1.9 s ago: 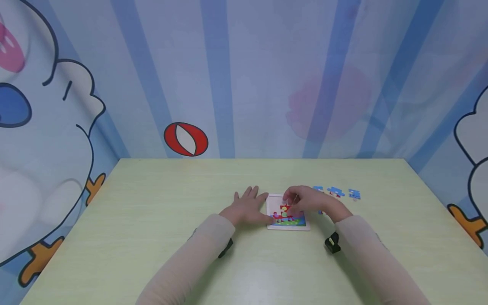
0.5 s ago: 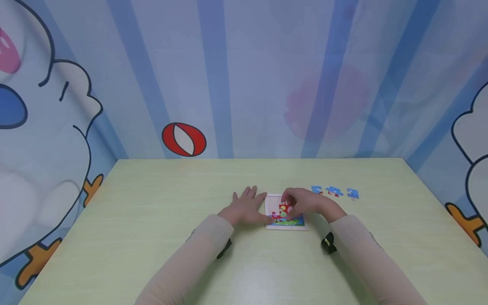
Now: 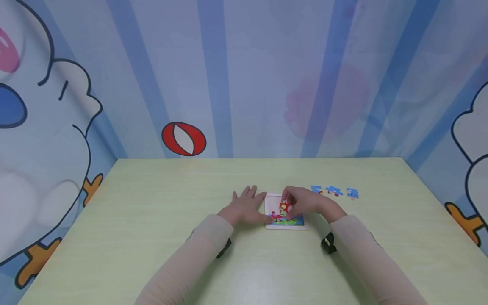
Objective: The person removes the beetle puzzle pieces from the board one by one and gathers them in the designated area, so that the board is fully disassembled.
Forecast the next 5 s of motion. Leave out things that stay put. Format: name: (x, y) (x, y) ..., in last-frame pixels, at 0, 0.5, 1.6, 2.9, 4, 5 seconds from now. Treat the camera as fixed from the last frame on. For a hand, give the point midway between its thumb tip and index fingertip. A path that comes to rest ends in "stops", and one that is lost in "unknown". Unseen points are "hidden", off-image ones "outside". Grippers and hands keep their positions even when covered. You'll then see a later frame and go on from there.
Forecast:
red and yellow puzzle piece: (284, 208) (285, 208) (285, 207) (302, 203) (338, 207) (341, 207)
right hand: (280, 205) (281, 204) (282, 202) (300, 195) (332, 198) (332, 198)

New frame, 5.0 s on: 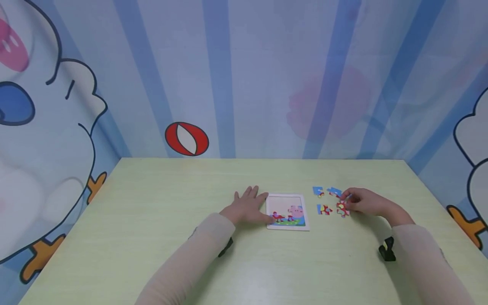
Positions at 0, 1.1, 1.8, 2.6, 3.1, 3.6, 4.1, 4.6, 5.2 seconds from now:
right hand: (333, 200) (325, 190) (300, 191) (290, 203) (290, 207) (290, 207) (291, 206) stops

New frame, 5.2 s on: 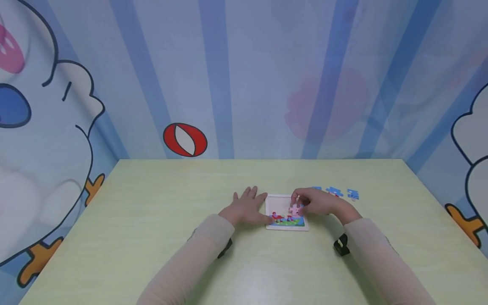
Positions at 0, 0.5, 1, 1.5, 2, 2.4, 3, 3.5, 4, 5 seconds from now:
pink puzzle piece: (296, 209) (299, 206) (326, 204) (348, 206) (358, 207) (361, 208) (358, 209) stops
right hand: (292, 204) (296, 201) (318, 199) (338, 201) (347, 202) (350, 204) (348, 204) (345, 200) (321, 189) (276, 204)

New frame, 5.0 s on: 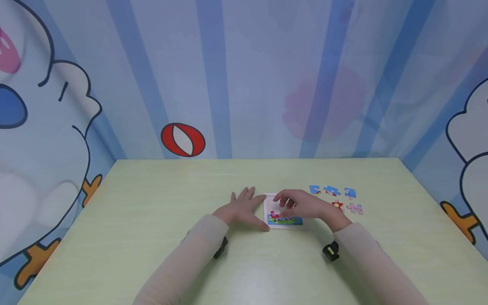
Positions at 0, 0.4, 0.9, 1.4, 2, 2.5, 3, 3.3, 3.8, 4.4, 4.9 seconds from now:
blue and red corner puzzle piece: (273, 219) (273, 219) (273, 218) (273, 219) (274, 218) (274, 217) (273, 217) (273, 217) (283, 218) (308, 224) (323, 226)
right hand: (274, 204) (271, 209) (271, 212) (272, 213) (272, 212) (273, 211) (272, 207) (273, 207) (282, 207) (305, 212) (317, 215)

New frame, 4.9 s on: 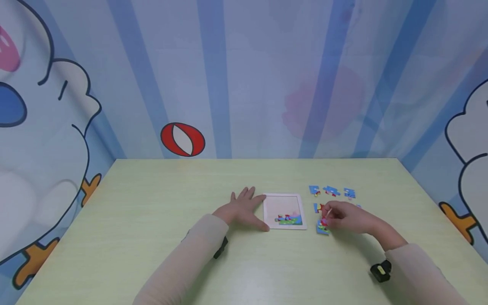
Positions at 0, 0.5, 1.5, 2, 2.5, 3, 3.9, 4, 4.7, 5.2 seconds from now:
right hand: (317, 215) (319, 218) (319, 212) (301, 208) (283, 210) (280, 214) stops

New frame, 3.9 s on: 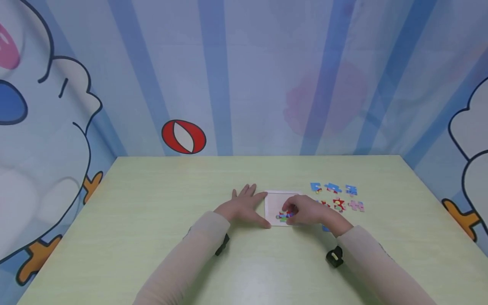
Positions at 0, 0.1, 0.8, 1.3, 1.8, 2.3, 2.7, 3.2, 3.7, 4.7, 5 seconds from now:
green and multicolored edge puzzle piece: (284, 217) (284, 217) (284, 217) (284, 216) (284, 217) (284, 217) (284, 216) (286, 216) (309, 217) (347, 224) (348, 225)
right hand: (282, 212) (282, 212) (282, 212) (282, 212) (282, 212) (282, 211) (282, 208) (285, 208) (305, 208) (339, 215) (339, 216)

